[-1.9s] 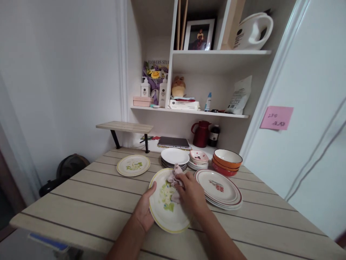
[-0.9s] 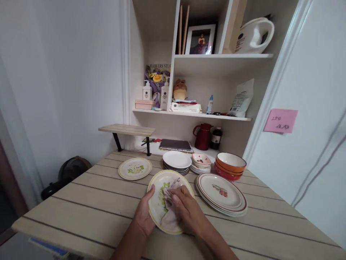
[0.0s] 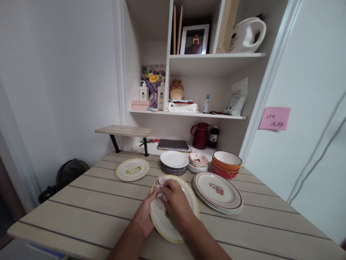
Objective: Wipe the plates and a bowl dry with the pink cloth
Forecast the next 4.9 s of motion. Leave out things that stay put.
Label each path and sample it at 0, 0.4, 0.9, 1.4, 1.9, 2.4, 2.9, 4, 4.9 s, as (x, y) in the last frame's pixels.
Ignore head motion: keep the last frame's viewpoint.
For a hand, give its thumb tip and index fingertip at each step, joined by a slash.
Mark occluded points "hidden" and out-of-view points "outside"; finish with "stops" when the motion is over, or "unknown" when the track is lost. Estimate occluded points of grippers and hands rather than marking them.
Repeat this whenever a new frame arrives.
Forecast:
yellow-rimmed floral plate: (174, 207) (166, 201) (169, 203) (170, 205) (166, 203) (162, 200) (165, 200) (168, 204) (162, 196)
pink cloth: (161, 191) (175, 196) (177, 197) (177, 196) (174, 198) (173, 182) (168, 179) (160, 179) (171, 181)
left hand: (161, 190)/(170, 190) (154, 187)/(167, 185) (158, 189)/(168, 185) (160, 190)/(169, 185) (156, 188)/(168, 185) (151, 187)/(161, 182) (152, 187)/(162, 182) (154, 187)/(164, 183) (148, 185)/(158, 179)
right hand: (165, 198)/(159, 195) (177, 205)/(171, 197) (179, 197)/(173, 189) (179, 198)/(174, 183) (179, 208)/(170, 194) (176, 192)/(171, 186) (170, 190)/(165, 179) (164, 190)/(158, 183) (172, 193)/(167, 187)

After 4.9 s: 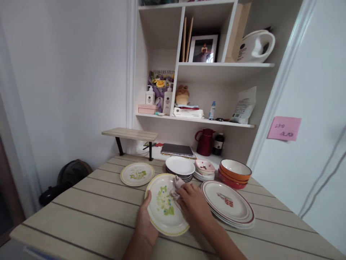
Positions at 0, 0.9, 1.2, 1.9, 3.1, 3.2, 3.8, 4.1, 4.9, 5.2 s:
yellow-rimmed floral plate: (168, 204) (173, 209) (163, 201) (164, 201) (180, 218) (180, 216) (173, 207) (171, 204) (181, 215) (161, 196)
pink cloth: (178, 188) (157, 193) (173, 201) (169, 206) (167, 186) (163, 190) (186, 190) (164, 215) (168, 186) (170, 198)
left hand: (154, 192)/(164, 186) (156, 192)/(166, 190) (146, 191)/(159, 185) (148, 190)/(160, 184) (166, 194)/(177, 195) (164, 193)/(176, 195) (159, 192)/(171, 187) (157, 191)/(169, 187) (162, 193)/(172, 189) (147, 190)/(158, 186)
right hand: (179, 202)/(174, 195) (160, 205)/(155, 204) (179, 213)/(173, 211) (175, 217)/(166, 214) (171, 199)/(163, 186) (168, 206)/(159, 196) (189, 201)/(181, 192) (169, 219)/(161, 213) (171, 198)/(165, 181) (171, 209)/(166, 202)

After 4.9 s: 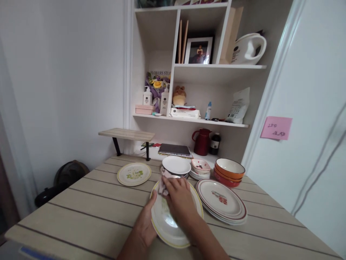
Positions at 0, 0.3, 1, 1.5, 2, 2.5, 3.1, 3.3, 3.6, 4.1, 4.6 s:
yellow-rimmed floral plate: (176, 212) (158, 194) (156, 193) (161, 196) (169, 205) (172, 210) (175, 212) (160, 197) (170, 206) (161, 197) (168, 208)
pink cloth: (164, 184) (166, 196) (162, 197) (168, 192) (171, 185) (164, 190) (163, 192) (170, 195) (162, 195) (166, 193) (174, 207)
left hand: (158, 192)/(168, 187) (144, 188)/(155, 184) (140, 188)/(153, 182) (147, 188)/(160, 182) (155, 190)/(166, 184) (156, 193)/(166, 188) (158, 194)/(167, 187) (146, 189)/(159, 184) (155, 194)/(164, 189) (144, 191)/(156, 183) (156, 193)/(159, 192)
right hand: (167, 196)/(162, 179) (167, 207)/(163, 200) (167, 212)/(158, 196) (170, 207)/(165, 189) (172, 199)/(166, 183) (167, 206)/(161, 187) (167, 206)/(159, 187) (172, 218)/(165, 194) (160, 221)/(157, 195) (188, 190)/(194, 181) (182, 195)/(170, 195)

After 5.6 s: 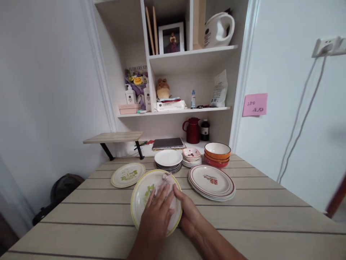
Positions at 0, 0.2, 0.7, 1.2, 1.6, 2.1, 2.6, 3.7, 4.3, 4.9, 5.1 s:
yellow-rimmed floral plate: (156, 203) (155, 208) (162, 192) (162, 196) (161, 198) (163, 197) (157, 204) (155, 208) (162, 197) stops
pink cloth: (168, 191) (162, 187) (160, 201) (150, 189) (165, 189) (157, 199) (149, 182) (169, 195) (157, 186) (157, 187) (158, 190)
left hand: (168, 207)/(175, 192) (163, 194)/(167, 180) (160, 207)/(163, 190) (155, 195)/(151, 181) (166, 202)/(167, 184) (157, 211)/(164, 192) (150, 193)/(152, 176) (170, 206)/(169, 186) (161, 197)/(159, 182) (161, 196)/(159, 183) (163, 204)/(164, 187)

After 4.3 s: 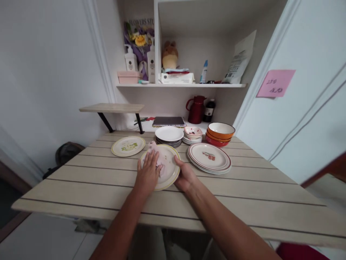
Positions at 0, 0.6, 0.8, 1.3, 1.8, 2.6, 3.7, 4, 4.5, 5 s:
yellow-rimmed floral plate: (160, 167) (160, 167) (159, 168) (153, 175) (161, 165) (164, 162) (165, 173) (167, 176) (164, 170) (167, 175)
pink cloth: (156, 157) (155, 158) (157, 160) (164, 159) (162, 169) (173, 156) (163, 165) (160, 173) (157, 168) (164, 174)
left hand: (159, 166)/(158, 154) (159, 166)/(158, 155) (161, 173)/(163, 159) (160, 163)/(165, 150) (157, 175)/(163, 160) unknown
right hand: (172, 157)/(163, 157) (173, 157)/(164, 156) (172, 158)/(163, 157) (168, 157)/(157, 159) (175, 153)/(163, 155) (179, 152)/(167, 152) (177, 167)/(163, 158) (176, 174)/(160, 159) (168, 175)/(156, 170) (172, 160)/(170, 161)

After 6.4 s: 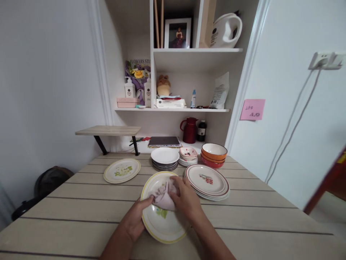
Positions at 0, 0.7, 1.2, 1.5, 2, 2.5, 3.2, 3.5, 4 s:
yellow-rimmed floral plate: (166, 207) (163, 204) (166, 207) (163, 206) (158, 197) (154, 192) (160, 197) (167, 205) (153, 189)
pink cloth: (165, 197) (162, 191) (157, 177) (158, 177) (150, 203) (151, 204) (151, 194) (148, 190) (137, 185)
left hand: (158, 196)/(163, 193) (155, 192)/(162, 189) (159, 200)/(162, 193) (157, 198)/(162, 192) (147, 187)/(158, 185) (142, 185)/(155, 182) (146, 185)/(159, 183) (156, 193)/(159, 186) (144, 187)/(148, 180)
right hand: (174, 194)/(171, 182) (171, 199)/(162, 185) (161, 182)/(155, 177) (163, 185)/(155, 178) (159, 203)/(148, 200) (162, 206)/(151, 202) (159, 201)/(153, 194) (156, 204)/(150, 188) (167, 180)/(161, 178)

